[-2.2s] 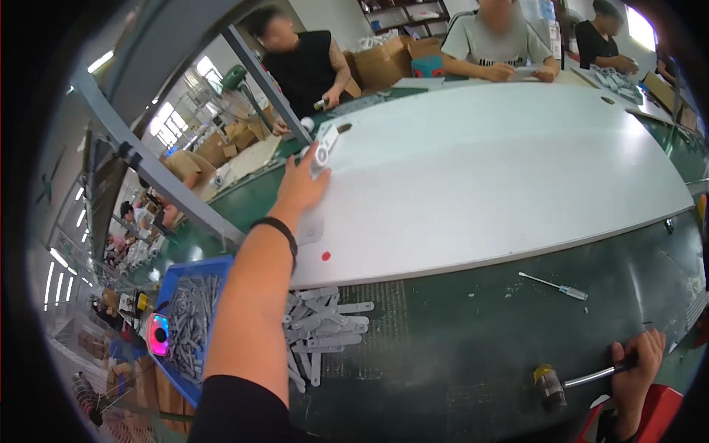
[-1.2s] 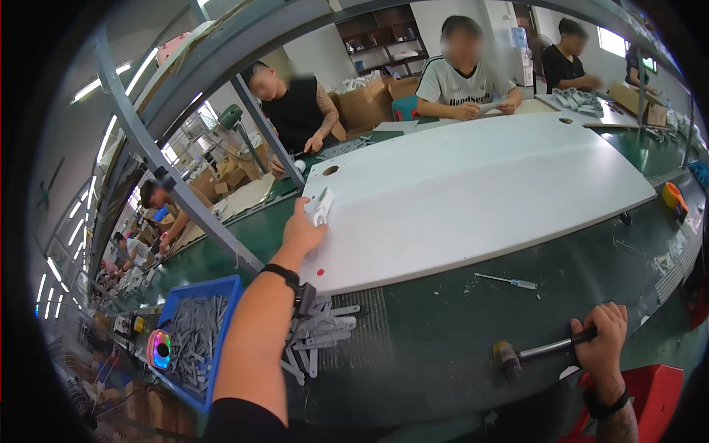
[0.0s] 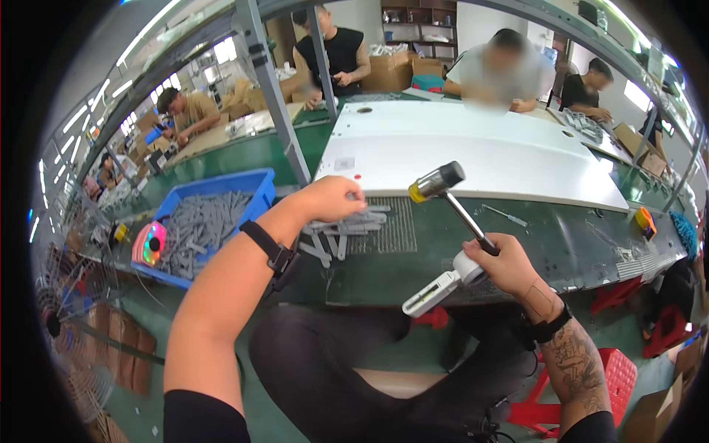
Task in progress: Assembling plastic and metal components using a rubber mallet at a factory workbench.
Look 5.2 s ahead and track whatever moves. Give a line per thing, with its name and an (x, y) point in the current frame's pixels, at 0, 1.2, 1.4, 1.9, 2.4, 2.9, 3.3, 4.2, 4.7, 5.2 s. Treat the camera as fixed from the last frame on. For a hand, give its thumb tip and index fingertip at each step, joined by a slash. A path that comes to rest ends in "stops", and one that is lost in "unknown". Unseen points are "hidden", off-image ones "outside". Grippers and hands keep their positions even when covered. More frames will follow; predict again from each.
white handheld fan: (445, 286) (445, 286) (445, 286) (445, 286) (445, 286) (445, 286) (445, 286) (445, 286) (456, 266) (459, 265)
black smartphone: hidden (294, 249) (283, 267) (288, 257) (290, 264) stops
grey flat cover strip: hidden hidden hidden hidden hidden hidden hidden (357, 266) (415, 256) (426, 257)
left hand: (367, 212)/(363, 209) (295, 250)/(271, 221) (283, 260)/(253, 226) (286, 259)/(261, 237) (272, 207)/(268, 206) (290, 215)/(287, 209) (295, 211)/(288, 204) (350, 267)/(359, 262) (415, 258)/(422, 251) (424, 261)/(428, 253)

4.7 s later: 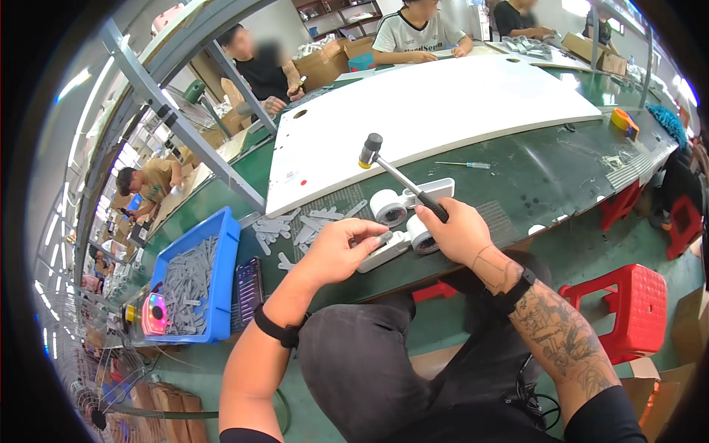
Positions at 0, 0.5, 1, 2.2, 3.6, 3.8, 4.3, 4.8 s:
rubber mallet with black and yellow head: (398, 176) (403, 183) (441, 204) (409, 246) (498, 178) (511, 182) (509, 221) (509, 216)
white handheld fan: (397, 245) (404, 239) (406, 244) (400, 245) (376, 244) (380, 178) (449, 58) hidden
white handheld fan: (410, 199) (410, 199) (410, 199) (410, 199) (410, 199) (410, 199) (431, 210) (393, 219)
grey flat cover strip: (377, 240) (387, 238) (392, 244) (379, 250) (354, 243) hidden hidden hidden
left hand: (377, 243)/(383, 233) (386, 243)/(389, 233) (390, 249)/(387, 244) (381, 265)/(368, 253) (348, 259)/(342, 254) (347, 194)/(347, 202) (445, 190)/(426, 200) (381, 241)/(373, 227)
right hand: (418, 210)/(435, 223) (439, 210)/(448, 213) (492, 239)/(474, 214) (468, 267)/(451, 242) (535, 234)/(526, 205) (545, 237)/(538, 212) (540, 267)/(535, 242) (538, 267)/(532, 243)

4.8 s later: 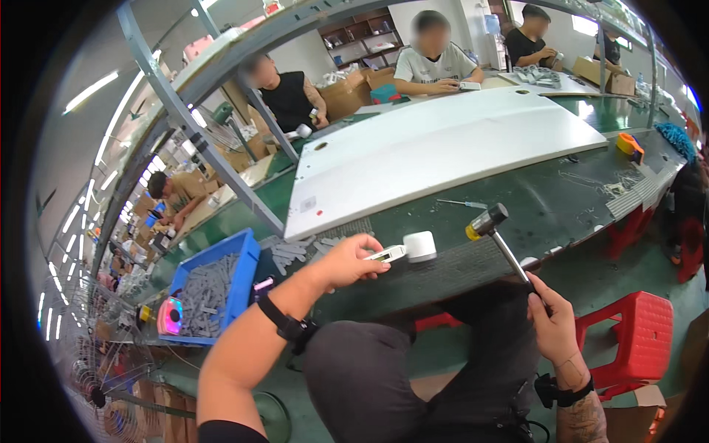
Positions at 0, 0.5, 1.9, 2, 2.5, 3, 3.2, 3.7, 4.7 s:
rubber mallet with black and yellow head: (505, 250) (490, 264) (435, 235) (435, 247) (428, 252) (429, 219) (425, 251) (405, 251) (404, 266)
white handheld fan: (401, 251) (402, 264) (413, 259) stops
left hand: (388, 270)/(382, 258) (368, 238)/(361, 235) (400, 264)/(396, 255) (400, 265)/(396, 257) (399, 265)/(392, 261) (401, 264)/(382, 249) (397, 269)/(384, 253) (386, 288)/(375, 277) (388, 287)/(375, 279)
right hand: (531, 298)/(527, 276) (518, 306)/(515, 283) (478, 264)/(469, 242) (477, 271)/(467, 251) (474, 274)/(464, 253) (477, 255)/(464, 232) (471, 272)/(460, 253) (460, 277)/(445, 255) (453, 288)/(439, 264)

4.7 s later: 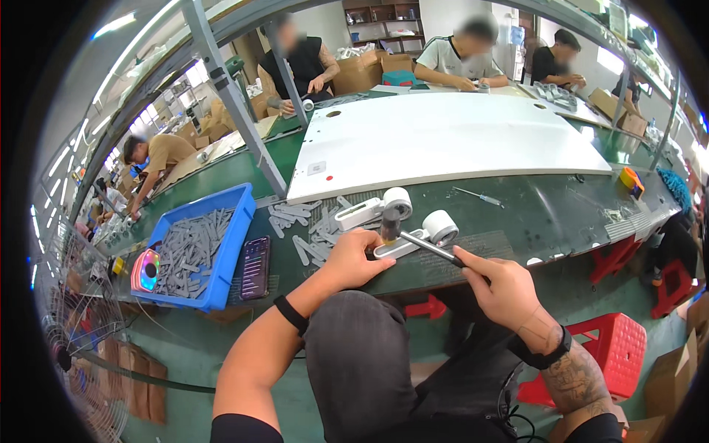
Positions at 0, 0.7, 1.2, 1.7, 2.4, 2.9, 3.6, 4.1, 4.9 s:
rubber mallet with black and yellow head: (421, 244) (521, 187) (527, 219) (513, 217) (486, 229) (458, 237) (460, 227) (440, 229) (431, 229)
white handheld fan: (415, 239) (435, 243) (468, 119) (468, 119) hidden hidden hidden hidden hidden
white handheld fan: (373, 209) (373, 209) (373, 209) (411, 241) (401, 244) (401, 244) (408, 244) stops
grey flat cover strip: (398, 244) (412, 239) hidden hidden hidden hidden hidden hidden hidden
grey flat cover strip: hidden hidden hidden hidden (333, 227) (363, 218) (393, 239) (394, 242) (388, 245)
left hand: (391, 264)/(377, 254) (401, 253)/(394, 243) (380, 186)/(370, 170) (399, 251)/(389, 241) (332, 237)/(319, 240) (352, 226)/(353, 220) (391, 239)/(393, 234) (397, 246)/(393, 241) (396, 250)/(384, 241)
right hand: (467, 273)/(457, 247) (529, 249)/(531, 224) (539, 271)/(540, 250) (526, 271)/(525, 250) (505, 277)/(505, 256) (482, 282)/(483, 262) (488, 273)/(487, 253) (479, 268)/(471, 248) (478, 255)/(468, 235)

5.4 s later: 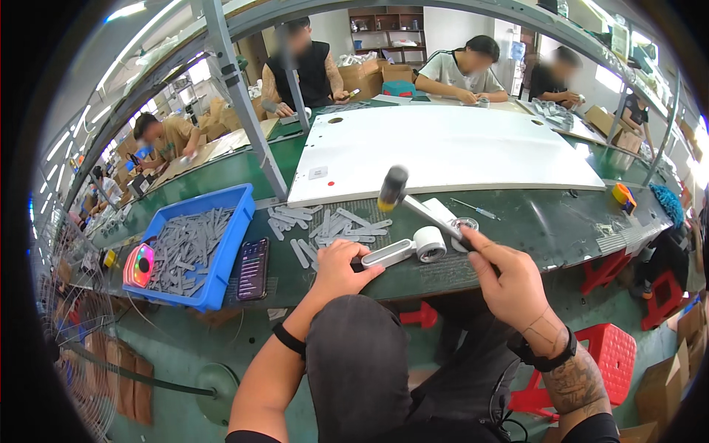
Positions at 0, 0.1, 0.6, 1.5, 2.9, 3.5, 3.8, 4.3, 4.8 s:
rubber mallet with black and yellow head: (425, 214) (420, 228) (404, 242) (423, 234) (431, 233) (446, 233) (497, 241) (456, 251) (482, 247)
white handheld fan: (405, 249) (407, 249) (404, 251) (407, 248) (413, 256) (406, 256) (404, 253) (408, 259) (415, 268)
grey flat cover strip: (388, 253) (387, 252) (384, 253) (388, 250) (394, 256) (388, 257) (385, 257) (391, 263) (404, 261)
left hand: (379, 272)/(367, 259) (380, 271)/(368, 258) (380, 270)/(367, 258) (380, 270)/(368, 257) (396, 265)/(382, 261) (383, 271)/(374, 257) (368, 264)/(369, 247) (389, 279)/(365, 277) (395, 280)/(418, 274)
right hand: (472, 261)/(462, 237) (466, 274)/(455, 254) (453, 272)/(441, 247) (466, 278)/(455, 256) (474, 276)/(463, 255) (483, 281)/(480, 254) (513, 290)/(515, 264) (489, 295)/(489, 267) (499, 295)/(501, 272)

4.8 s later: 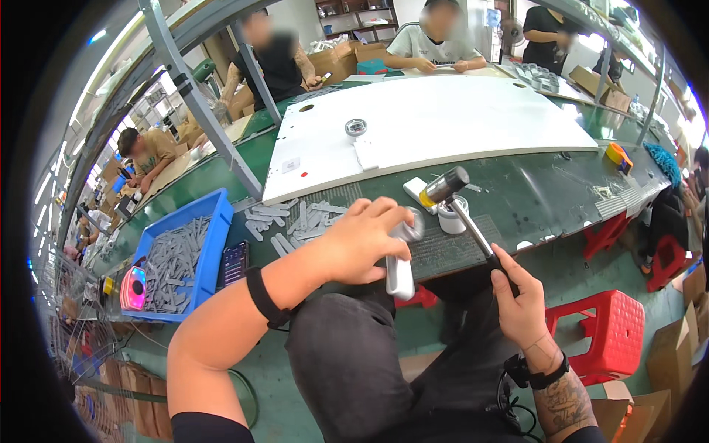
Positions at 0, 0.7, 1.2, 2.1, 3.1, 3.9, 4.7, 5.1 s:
rubber mallet with black and yellow head: (470, 224) (465, 225) (462, 251) (491, 207) (513, 214) (470, 240) (493, 219) (499, 225)
white handheld fan: (401, 253) (390, 242) (393, 250) (404, 261) (399, 244) (397, 247) (403, 247) (396, 241)
grey flat cover strip: (388, 246) (408, 240) (410, 250) (423, 268) (417, 241) (418, 244) (425, 245) (426, 247)
left hand: (380, 269)/(403, 260) (398, 254)/(398, 237) (399, 265)/(398, 244) (414, 263)/(393, 251) (409, 257)/(405, 241) (412, 258)/(407, 244) (428, 268)/(419, 244) (433, 264)/(428, 247)
right hand: (493, 275)/(493, 249) (498, 267)/(497, 240) (508, 278)/(501, 248) (510, 265)/(501, 235) (528, 268)/(534, 239) (513, 285)/(502, 253) (510, 271)/(512, 248) (514, 278)/(517, 253)

